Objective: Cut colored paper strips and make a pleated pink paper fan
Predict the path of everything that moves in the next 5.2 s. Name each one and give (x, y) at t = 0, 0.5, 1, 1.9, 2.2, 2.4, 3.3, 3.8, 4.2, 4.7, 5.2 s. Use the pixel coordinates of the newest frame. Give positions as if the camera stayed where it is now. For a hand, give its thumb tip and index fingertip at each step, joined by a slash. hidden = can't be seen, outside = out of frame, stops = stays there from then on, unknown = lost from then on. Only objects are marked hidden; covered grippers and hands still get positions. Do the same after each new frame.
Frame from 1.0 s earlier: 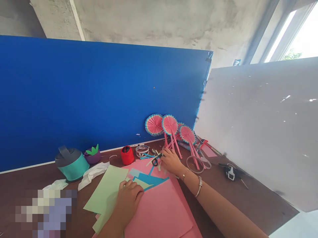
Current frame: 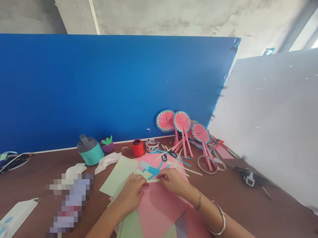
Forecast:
narrow blue paper strip: (155, 177) (154, 179) (154, 179) (151, 180) (149, 181) stops
left hand: (139, 192)/(148, 190) (140, 192)/(147, 193) (139, 190)/(148, 191) (140, 183)/(140, 187) (132, 179)/(131, 184) (131, 181)/(130, 186) (129, 183)/(130, 188) stops

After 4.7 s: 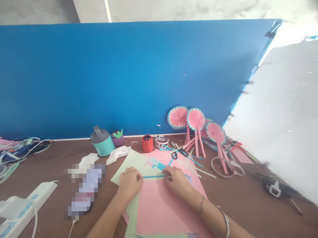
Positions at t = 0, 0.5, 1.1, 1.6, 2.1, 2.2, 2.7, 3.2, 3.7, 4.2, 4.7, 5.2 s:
left hand: (138, 177)/(139, 182) (138, 177)/(140, 182) (130, 174)/(135, 169) (160, 189)/(162, 181) (163, 189)/(163, 179) (163, 189)/(163, 179) (162, 189)/(165, 178) (162, 190)/(164, 179) (161, 189)/(164, 179) (154, 188)/(158, 180) (169, 201)/(172, 187) (164, 205)/(169, 197)
right hand: (170, 179)/(163, 174) (170, 179)/(162, 174) (170, 181)/(162, 175) (171, 179)/(163, 175) (177, 178)/(169, 173) (177, 178)/(169, 173) (178, 179)/(169, 173) (178, 178)/(173, 172) (178, 188)/(174, 183) (186, 166)/(181, 165) (197, 157)/(192, 157) (173, 165)/(170, 166)

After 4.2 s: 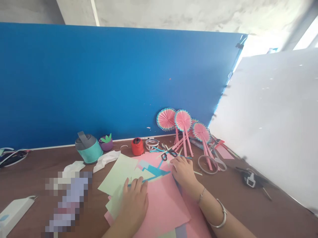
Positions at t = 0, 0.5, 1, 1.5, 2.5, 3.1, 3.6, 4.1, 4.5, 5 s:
pink paper sheet with green edge: (157, 205) (153, 205) (153, 206) (153, 206) (151, 213) (151, 216) stops
narrow blue paper strip: (145, 180) (142, 183) (141, 183) (141, 183) (141, 187) stops
left hand: (143, 192)/(148, 183) (158, 204)/(161, 188) (153, 208)/(159, 199) (153, 208)/(159, 201) (156, 206)/(164, 197) (156, 207)/(164, 199) stops
right hand: (175, 166)/(170, 166) (185, 156)/(180, 157) (162, 167)/(160, 167) (167, 154)/(163, 154) (170, 180)/(166, 183) (166, 180)/(164, 184) (168, 183)/(162, 185) (165, 183)/(161, 182) (165, 182)/(161, 179) (164, 182)/(161, 178)

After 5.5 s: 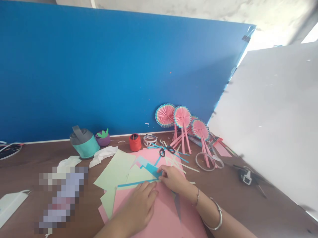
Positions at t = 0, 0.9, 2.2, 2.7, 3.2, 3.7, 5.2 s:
pink paper sheet with green edge: (147, 212) (147, 212) (147, 212) (147, 212) (147, 212) (147, 211) (144, 202)
narrow blue paper strip: (137, 183) (137, 183) (137, 183) (137, 183) (137, 183) (138, 182) (146, 170)
left hand: (151, 202)/(159, 195) (152, 202)/(160, 196) (157, 204)/(161, 192) (157, 205)/(161, 191) (155, 205)/(160, 194) (147, 190)/(152, 180) (137, 174)/(138, 179)
right hand: (162, 179)/(157, 174) (162, 179)/(157, 174) (161, 179)/(157, 173) (168, 180)/(165, 178) (172, 178)/(169, 180) (170, 177)/(169, 180) (164, 165)/(162, 160)

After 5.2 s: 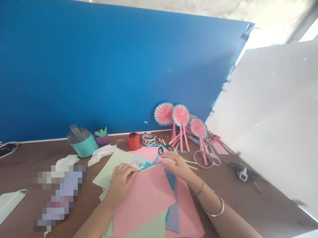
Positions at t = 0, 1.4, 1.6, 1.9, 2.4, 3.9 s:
pink paper sheet with green edge: (143, 200) (146, 185) (146, 172) (157, 178) (150, 190) (153, 197)
narrow blue paper strip: (145, 168) (139, 163) (127, 163) (144, 193) (150, 218) (161, 219)
thin roll of double-sided tape: (203, 159) (203, 159) (203, 159) (203, 159) (203, 159) (155, 165)
right hand: (163, 163)/(160, 158) (165, 160)/(164, 161) (166, 158)/(162, 152) (166, 161)/(163, 163) (175, 156)/(172, 155) (153, 172)/(151, 175)

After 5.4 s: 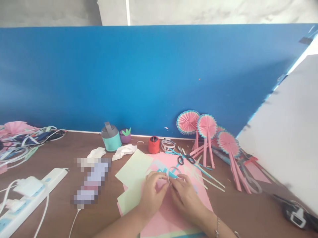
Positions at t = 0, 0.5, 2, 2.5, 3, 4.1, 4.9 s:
thin roll of double-sided tape: (175, 178) (174, 173) (188, 162) (188, 162) (191, 160) (222, 179) (222, 179)
white strip of tape: hidden hidden (162, 165) (163, 164) (167, 167) (167, 175) (163, 183)
left hand: (165, 184)/(167, 179) (163, 180)/(162, 176) (143, 162)/(143, 164) (143, 163)/(144, 164) (144, 169)/(147, 171) (145, 174)/(142, 170) (144, 187)/(143, 180)
right hand: (174, 186)/(165, 181) (175, 183)/(168, 183) (189, 168)/(184, 169) (191, 167)/(186, 167) (195, 164)/(189, 163) (190, 177)/(185, 175) (184, 176)/(180, 167)

